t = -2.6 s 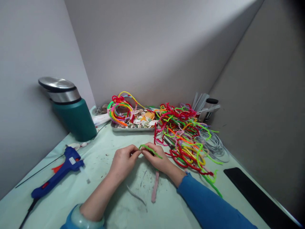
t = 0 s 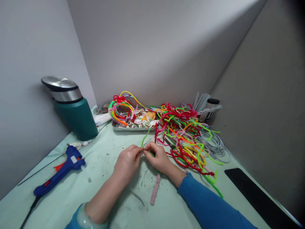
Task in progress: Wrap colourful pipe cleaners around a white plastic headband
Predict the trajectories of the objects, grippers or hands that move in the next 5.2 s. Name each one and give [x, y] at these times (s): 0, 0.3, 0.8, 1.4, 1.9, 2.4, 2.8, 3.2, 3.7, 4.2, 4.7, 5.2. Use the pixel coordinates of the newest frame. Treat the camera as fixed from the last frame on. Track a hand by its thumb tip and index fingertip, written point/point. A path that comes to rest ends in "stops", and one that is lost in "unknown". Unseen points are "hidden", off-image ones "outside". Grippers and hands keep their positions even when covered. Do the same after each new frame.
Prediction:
light green pipe cleaner: [144, 138] [143, 141] [143, 143] [142, 151] [141, 160] [141, 158] [142, 158] [144, 159] [147, 164] [134, 145] stops
left hand: [140, 153]/[145, 150] [140, 152]/[145, 151] [141, 152]/[143, 152] [142, 152]/[143, 155] [144, 151]/[142, 158] [142, 154]/[144, 157] [140, 155]/[143, 155] [142, 156]/[143, 154] [142, 152]/[141, 158] [144, 149]/[139, 162] stops

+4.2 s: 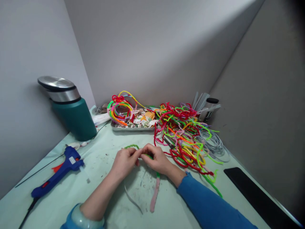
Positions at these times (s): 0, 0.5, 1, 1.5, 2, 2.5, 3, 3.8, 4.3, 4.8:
light green pipe cleaner: [133, 146] [133, 146] [135, 146] [133, 149] [138, 143] [136, 140] [134, 140] [123, 149] [142, 152] [140, 159]
left hand: [143, 149]/[138, 163] [142, 149]/[138, 162] [142, 149]/[138, 163] [141, 149]/[139, 159] [139, 152]/[146, 149] [140, 153]/[147, 149] [139, 151]/[145, 147] [140, 153]/[144, 153] [141, 152]/[143, 155] [143, 153]/[141, 159]

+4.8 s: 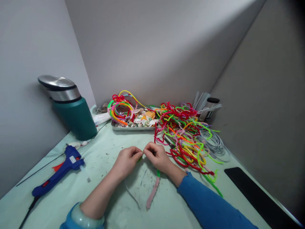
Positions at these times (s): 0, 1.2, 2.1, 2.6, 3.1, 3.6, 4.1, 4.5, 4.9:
light green pipe cleaner: [141, 159] [141, 158] [137, 165] [131, 149] [131, 144] [131, 144] [134, 141] [132, 142] [127, 143]
left hand: [143, 153]/[142, 158] [142, 156]/[144, 157] [142, 154]/[142, 154] [143, 150]/[140, 160] [142, 150]/[139, 162] [142, 150]/[139, 162] [141, 150]/[142, 150] [140, 151]/[145, 149] [140, 153]/[145, 150]
right hand: [146, 151]/[146, 155] [145, 151]/[146, 154] [145, 150]/[146, 155] [145, 151]/[145, 156] [143, 157]/[144, 159] [143, 156]/[145, 159] [145, 151]/[146, 154] stops

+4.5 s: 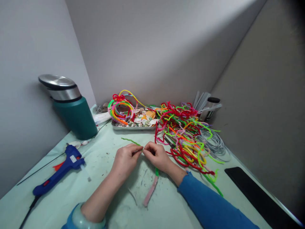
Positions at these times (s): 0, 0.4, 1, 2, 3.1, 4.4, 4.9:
light green pipe cleaner: [132, 141] [127, 142] [143, 151] [136, 164] [139, 166] [136, 164] [139, 159]
left hand: [141, 151]/[145, 149] [140, 152]/[145, 150] [141, 151]/[145, 150] [143, 152]/[142, 156] [144, 151]/[143, 156] [144, 147]/[143, 161] [146, 151]/[145, 159]

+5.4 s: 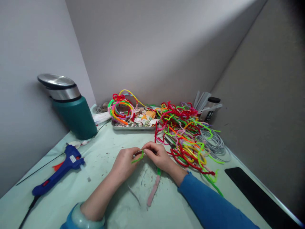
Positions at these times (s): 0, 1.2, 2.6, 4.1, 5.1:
light green pipe cleaner: [139, 158] [140, 144] [135, 147] [142, 152] [135, 168]
left hand: [142, 154]/[143, 158] [143, 154]/[144, 156] [143, 148]/[139, 158] [140, 151]/[143, 151] [142, 151]/[142, 156]

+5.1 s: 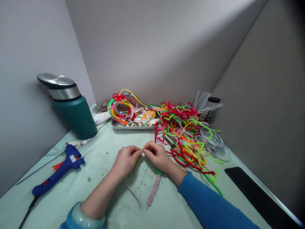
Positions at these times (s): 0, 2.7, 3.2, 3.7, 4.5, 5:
white headband partly wrapped in pink and green: [159, 172] [152, 158] [152, 158] [153, 157] [159, 178] [159, 177]
light green pipe cleaner: [135, 167] [134, 166] [134, 166] [135, 165] [136, 166] [143, 160]
left hand: [143, 150]/[142, 156] [142, 154]/[140, 160] [142, 154]/[141, 159] [142, 153]/[141, 160] [141, 159]/[143, 161] [144, 158]/[141, 159]

